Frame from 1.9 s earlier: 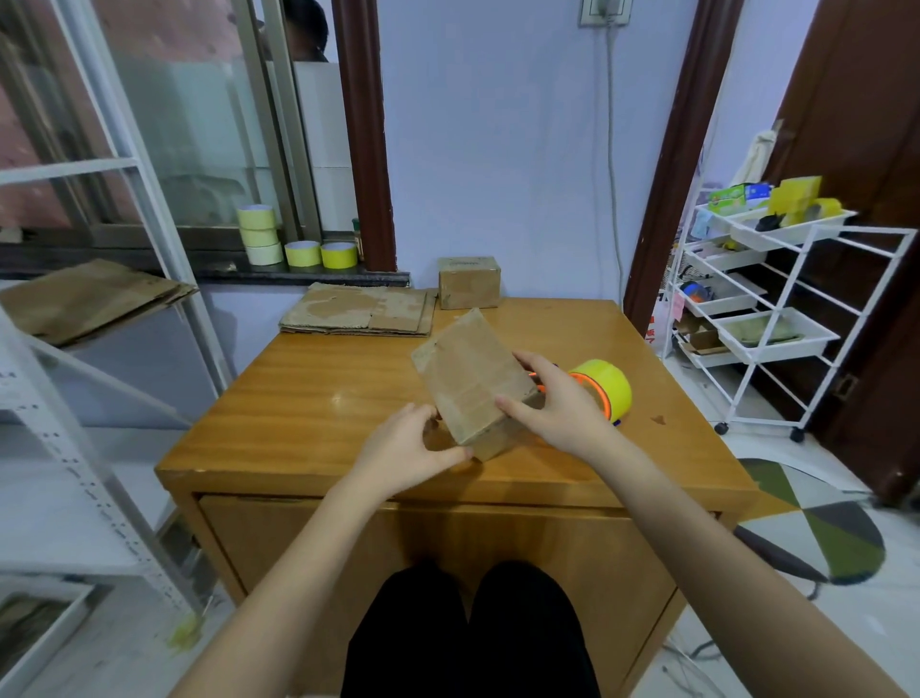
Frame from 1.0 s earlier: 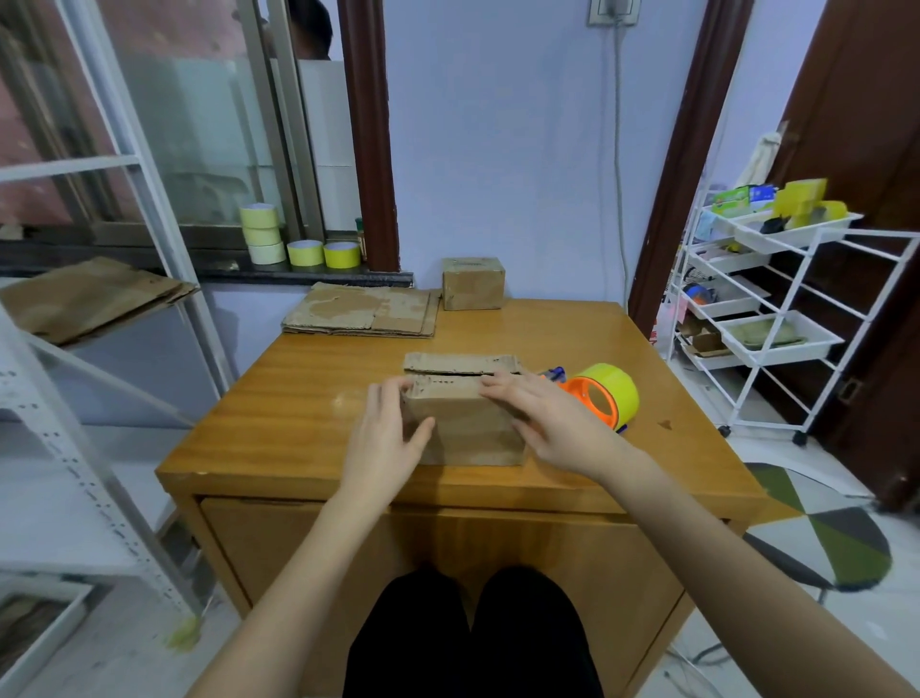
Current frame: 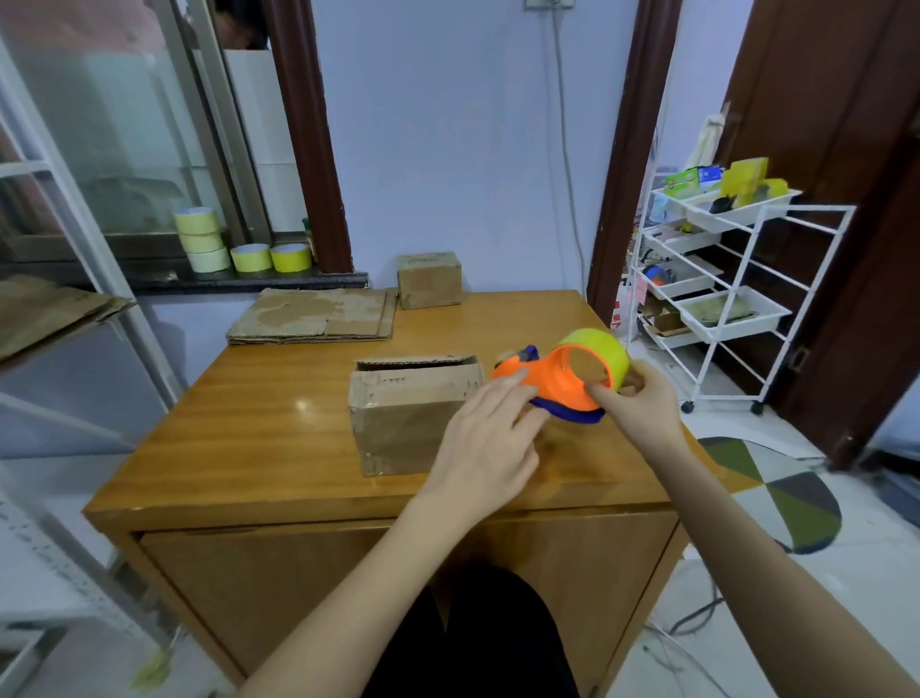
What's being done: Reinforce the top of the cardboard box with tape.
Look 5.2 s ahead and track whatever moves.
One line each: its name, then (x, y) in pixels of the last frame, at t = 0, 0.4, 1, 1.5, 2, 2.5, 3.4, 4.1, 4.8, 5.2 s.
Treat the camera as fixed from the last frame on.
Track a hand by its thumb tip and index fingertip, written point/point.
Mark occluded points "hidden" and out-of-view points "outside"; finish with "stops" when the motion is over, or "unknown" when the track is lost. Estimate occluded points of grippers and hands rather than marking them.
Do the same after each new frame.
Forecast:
blue and orange tape dispenser: (566, 377) (600, 310) (496, 293) (437, 341) (458, 284) (437, 294) (413, 336) (423, 323) (424, 316) (483, 298)
left hand: (525, 443)/(537, 419) (560, 349)/(575, 339) (463, 269)/(469, 260) (439, 299)/(455, 296) (373, 316)/(392, 326) (383, 324)/(389, 330) (370, 345)/(378, 345) (360, 345)/(370, 344) (335, 315)/(333, 331) (331, 319)/(325, 345)
right hand: (587, 387)/(601, 382) (625, 309)/(638, 320) (536, 258)/(587, 208) (434, 298)/(431, 286) (492, 243)/(487, 233) (437, 279)/(481, 244) (440, 350)/(407, 286) (440, 336)/(412, 280) (455, 328)/(418, 277) (491, 297)/(463, 275)

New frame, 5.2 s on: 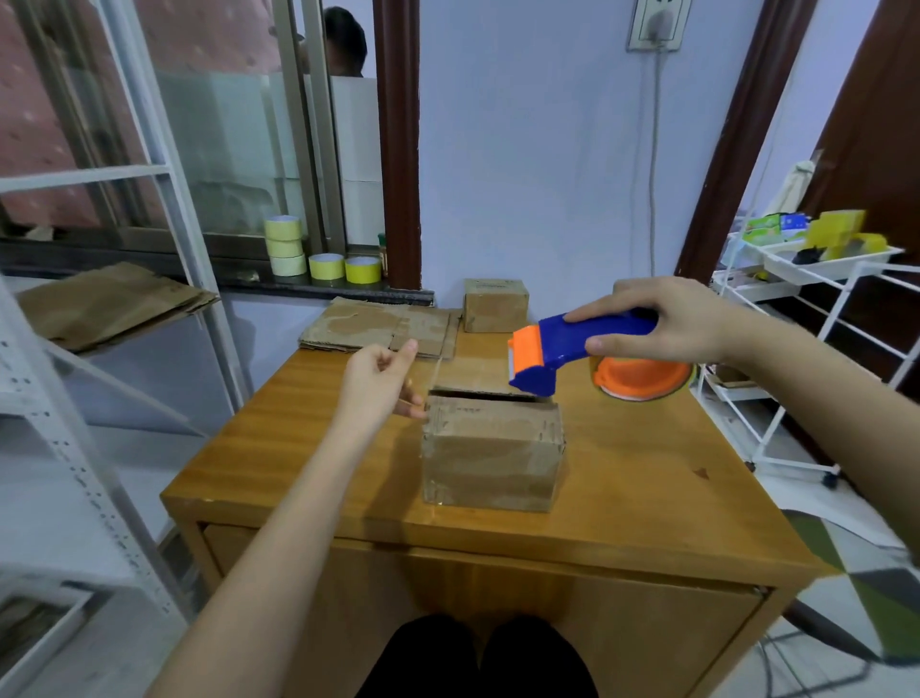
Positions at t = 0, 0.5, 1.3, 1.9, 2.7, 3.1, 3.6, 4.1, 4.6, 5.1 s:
blue and orange tape dispenser: (601, 350) (588, 359) (554, 360) (545, 359) (550, 361) (552, 362) (557, 367) (585, 376) (637, 383) (627, 382)
left hand: (415, 342)/(406, 367) (423, 351)/(408, 372) (422, 370)/(402, 396) (415, 378)/(394, 395) (410, 417)/(414, 422) (451, 404)/(434, 371) (510, 437)/(489, 376) (505, 436)/(489, 377) (509, 441)/(503, 379) (573, 442)/(552, 378)
right hand: (592, 343)/(559, 315) (558, 354)/(539, 334) (507, 367)/(500, 355) (494, 366)/(494, 355) (502, 368)/(499, 358) (505, 369)/(502, 360) (515, 372)/(508, 358) (576, 384)/(550, 355) (623, 397)/(594, 368) (605, 389)/(582, 367)

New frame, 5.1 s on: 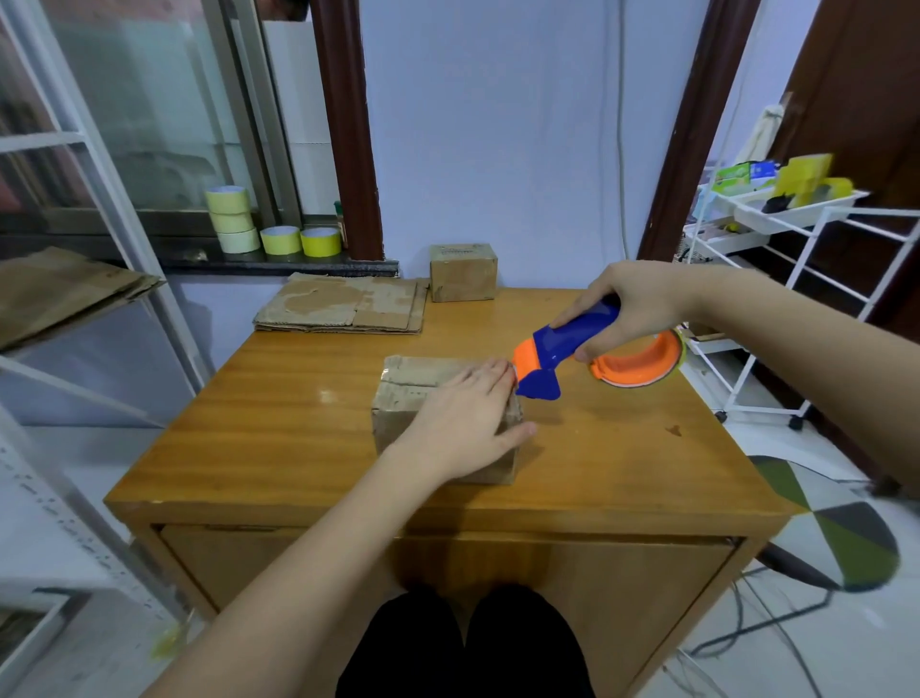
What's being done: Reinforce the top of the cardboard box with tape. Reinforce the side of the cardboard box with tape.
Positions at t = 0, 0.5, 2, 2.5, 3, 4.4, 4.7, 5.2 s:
blue and orange tape dispenser: (597, 345) (578, 371) (555, 365) (581, 379) (601, 358) (584, 413) stops
left hand: (543, 413)/(519, 346) (509, 420)/(489, 347) (508, 428)/(498, 343) (510, 425)/(498, 342) (518, 415)/(499, 342) (516, 423)/(489, 341) (466, 372)/(474, 337) (469, 394)/(464, 364)
right hand: (574, 355)/(549, 333) (579, 379)/(555, 340) (508, 374)/(500, 360) (545, 377)/(533, 368) (599, 350)/(580, 314) (537, 456)/(538, 435) (510, 382)/(511, 354) (490, 392)/(488, 369)

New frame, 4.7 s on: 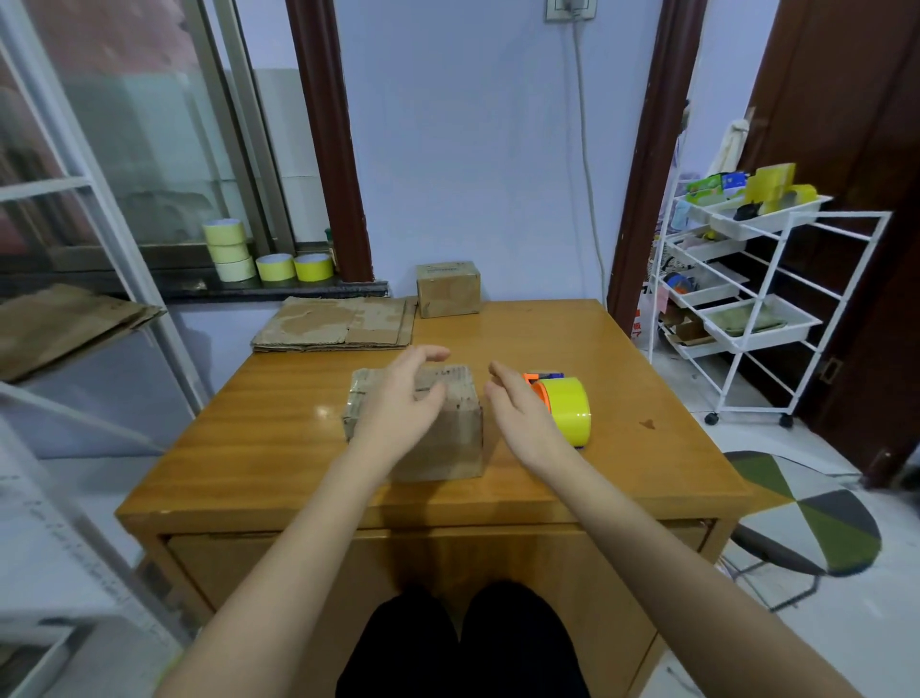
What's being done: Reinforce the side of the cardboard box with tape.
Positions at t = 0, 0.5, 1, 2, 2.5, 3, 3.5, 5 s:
brown cardboard box: (414, 423) (414, 423) (414, 423) (417, 427) (439, 416) (445, 415) (453, 403) (452, 407)
blue and orange tape dispenser: (559, 409) (559, 409) (559, 409) (559, 409) (559, 409) (559, 409) (554, 411) (573, 386)
left hand: (445, 374)/(451, 343) (449, 395)/(446, 370) (443, 397)/(441, 364) (393, 398)/(375, 366) (397, 364)/(377, 354) (452, 432)/(447, 383) (447, 420)/(454, 374) (554, 399)/(558, 380)
right hand: (486, 382)/(488, 359) (469, 394)/(469, 374) (434, 392)/(434, 366) (464, 381)/(475, 355) (479, 383)/(470, 376) (471, 401)/(472, 380) (558, 415)/(564, 374) (586, 427)/(590, 380)

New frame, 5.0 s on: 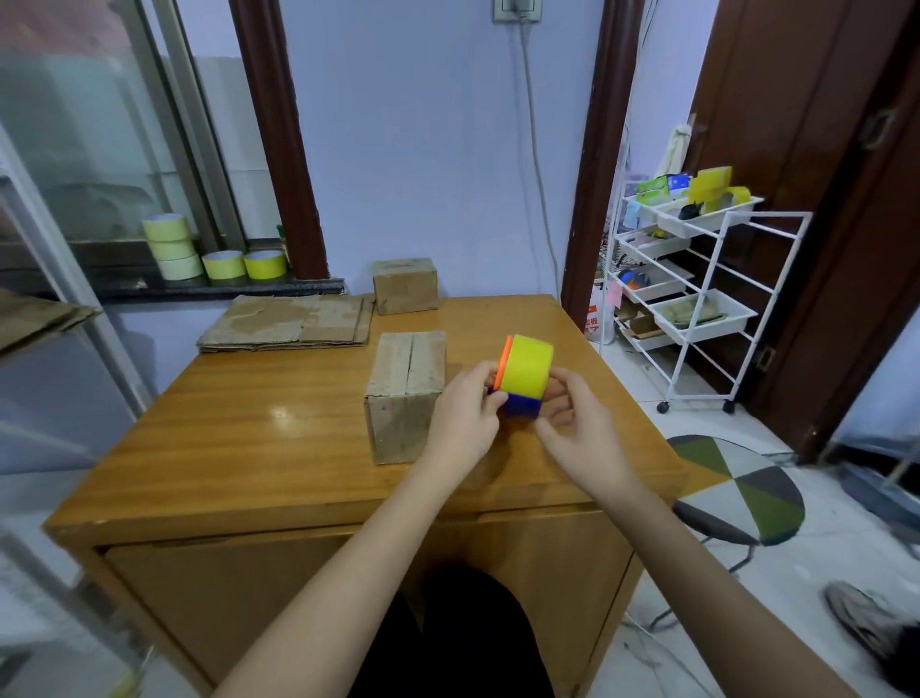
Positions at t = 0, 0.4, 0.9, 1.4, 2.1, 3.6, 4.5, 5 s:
blue and orange tape dispenser: (522, 376) (514, 382) (487, 378) (456, 398) (499, 348) (473, 342) (468, 360) (516, 365)
left hand: (504, 389)/(508, 370) (499, 342)/(506, 326) (483, 304)/(495, 313) (487, 336)/(493, 330) (398, 358)/(418, 370) (398, 350)/(392, 353) (372, 347)/(369, 364) (354, 355)/(352, 378)
right hand: (534, 415)/(536, 370) (503, 395)/(542, 316) (497, 371)/(508, 325) (449, 407)/(417, 294) (520, 320)/(512, 281) (481, 331)/(497, 292) (472, 363)/(488, 311) (521, 375)/(526, 315)

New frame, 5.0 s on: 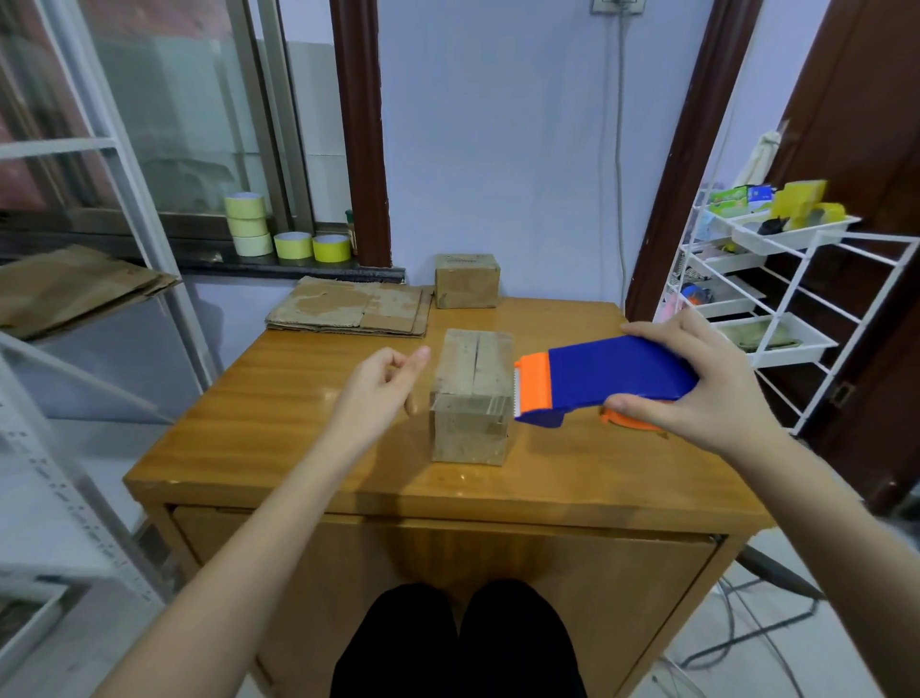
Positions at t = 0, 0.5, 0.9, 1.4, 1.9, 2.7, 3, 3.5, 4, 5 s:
blue and orange tape dispenser: (605, 380) (624, 389) (614, 379) (603, 382) (589, 391) (590, 391) (589, 392) (588, 392) (606, 406) (644, 405)
left hand: (428, 350)/(423, 373) (413, 353)/(403, 372) (421, 348)/(408, 368) (422, 361)/(411, 381) (430, 375)/(430, 396) (451, 420)/(428, 364) (446, 419)/(423, 380) (486, 402)/(485, 337) (496, 406)/(510, 361) (483, 402)/(507, 368)
right hand: (614, 393)/(616, 327) (641, 397)/(638, 335) (623, 383)/(620, 327) (604, 385)/(599, 336) (589, 390)/(587, 345) (577, 389)/(589, 347) (587, 390)/(588, 346) (575, 391)/(587, 349) (616, 402)/(614, 367) (652, 405)/(652, 362)

